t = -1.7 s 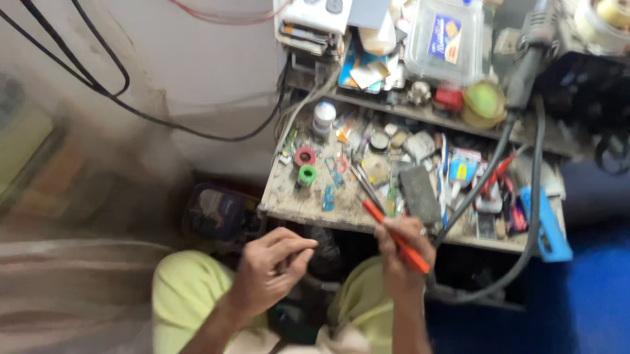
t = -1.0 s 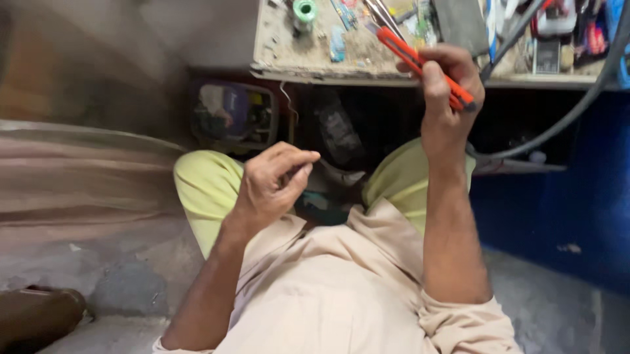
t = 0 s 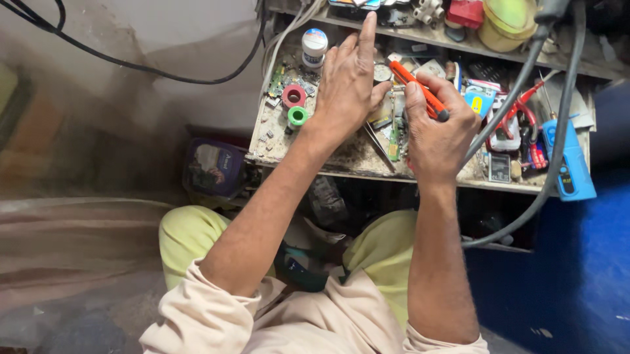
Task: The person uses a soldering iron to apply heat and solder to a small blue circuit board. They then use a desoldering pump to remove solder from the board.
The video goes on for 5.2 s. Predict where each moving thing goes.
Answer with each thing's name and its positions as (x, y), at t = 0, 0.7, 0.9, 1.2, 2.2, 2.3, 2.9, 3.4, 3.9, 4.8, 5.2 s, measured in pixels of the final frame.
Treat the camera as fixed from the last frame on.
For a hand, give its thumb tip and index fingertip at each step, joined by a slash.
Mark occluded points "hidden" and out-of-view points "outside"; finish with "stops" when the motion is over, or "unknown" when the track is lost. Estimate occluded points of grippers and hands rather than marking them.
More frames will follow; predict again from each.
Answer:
orange utility knife: (416, 88) (411, 88) (411, 88) (409, 88) (410, 159) (381, 162) (355, 151) (351, 147) (373, 140) (438, 102) (441, 55)
left hand: (390, 84)/(366, 6) (387, 84)/outside (390, 84)/outside (388, 84)/outside (316, 105)/(320, 76) (311, 141)/(314, 122) (321, 153)/(317, 142) (319, 151)/(316, 142) (316, 152)/(315, 143) (261, 151)/(259, 138) (181, 143)/(174, 127)
right hand: (412, 85)/(422, 74) (410, 85)/(417, 77) (409, 85)/(416, 77) (407, 87)/(415, 77) (413, 173)/(416, 155) (386, 178)/(387, 162) (369, 180)/(370, 162) (367, 180)/(369, 161) (402, 167)/(397, 151) (421, 131)/(433, 114) (425, 174)/(435, 157)

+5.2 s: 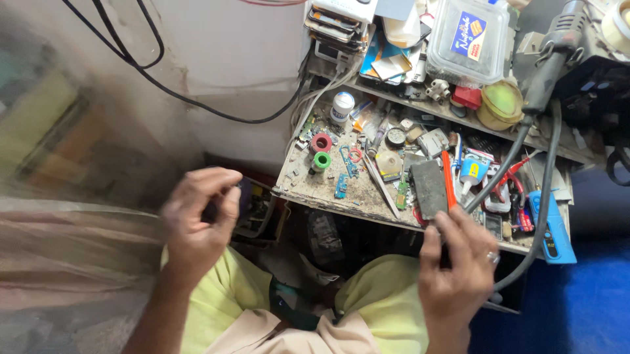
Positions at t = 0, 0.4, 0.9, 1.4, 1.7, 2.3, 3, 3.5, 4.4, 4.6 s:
blue soldering iron: hidden hidden hidden hidden hidden (416, 283) (374, 222) (365, 213) stops
right hand: (430, 232)/(439, 219) (367, 204)/(369, 191) unknown

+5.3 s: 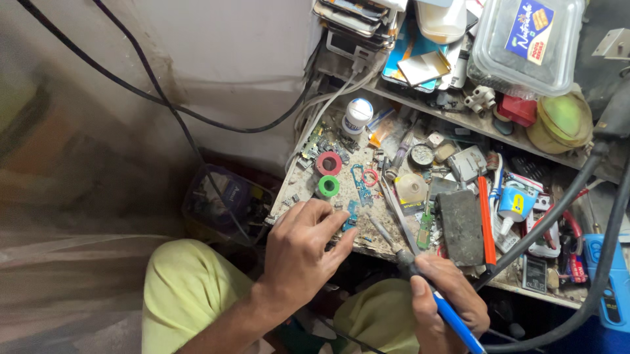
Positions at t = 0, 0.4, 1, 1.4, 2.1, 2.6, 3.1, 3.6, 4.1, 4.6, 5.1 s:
right hand: (418, 282)/(425, 260) (414, 277)/(420, 258) stops

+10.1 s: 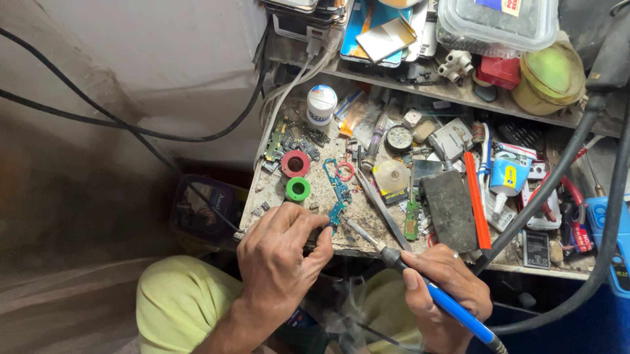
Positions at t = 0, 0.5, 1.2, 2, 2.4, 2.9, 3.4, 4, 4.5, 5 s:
blue soldering iron: (422, 283) (423, 284) (429, 282) (495, 321) (502, 326) (469, 330) (417, 327) (433, 315) (409, 295) (400, 297)
round translucent desoldering wick spool: (392, 175) (392, 175) (392, 175) (418, 171) (412, 165) hidden hidden hidden hidden hidden
left hand: (326, 231)/(322, 222) (328, 232)/(323, 215) (328, 232)/(321, 217) (417, 182)/(415, 155) (419, 159)/(422, 127) (382, 283)/(373, 277) (353, 350)/(345, 341) (323, 253)/(317, 246) (326, 215)/(323, 214) (328, 220)/(323, 218)
right hand: (406, 268)/(411, 252) (408, 269)/(412, 253) (414, 267)/(416, 251) (488, 309)/(492, 280) (497, 315)/(501, 286) (448, 324)/(473, 295) (383, 319)/(406, 307) (415, 321)/(436, 279) (390, 289)/(411, 267) (387, 289)/(393, 270)

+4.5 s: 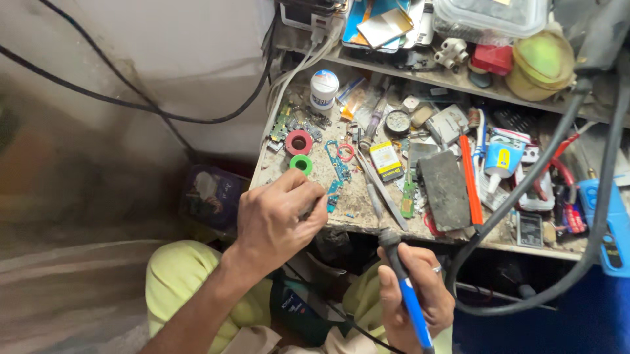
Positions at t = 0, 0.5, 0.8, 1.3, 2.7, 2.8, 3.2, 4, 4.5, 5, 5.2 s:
blue soldering iron: (402, 275) (393, 277) stops
left hand: (324, 196)/(321, 195) (325, 201)/(320, 199) (326, 202)/(321, 201) (327, 202)/(320, 202) (322, 198)/(324, 181) (321, 197)/(324, 180) (322, 196)/(323, 179) (324, 196)/(322, 170) stops
right hand: (384, 269)/(404, 248) (381, 270)/(387, 251) (379, 268)/(385, 251) (376, 268)/(383, 250) stops

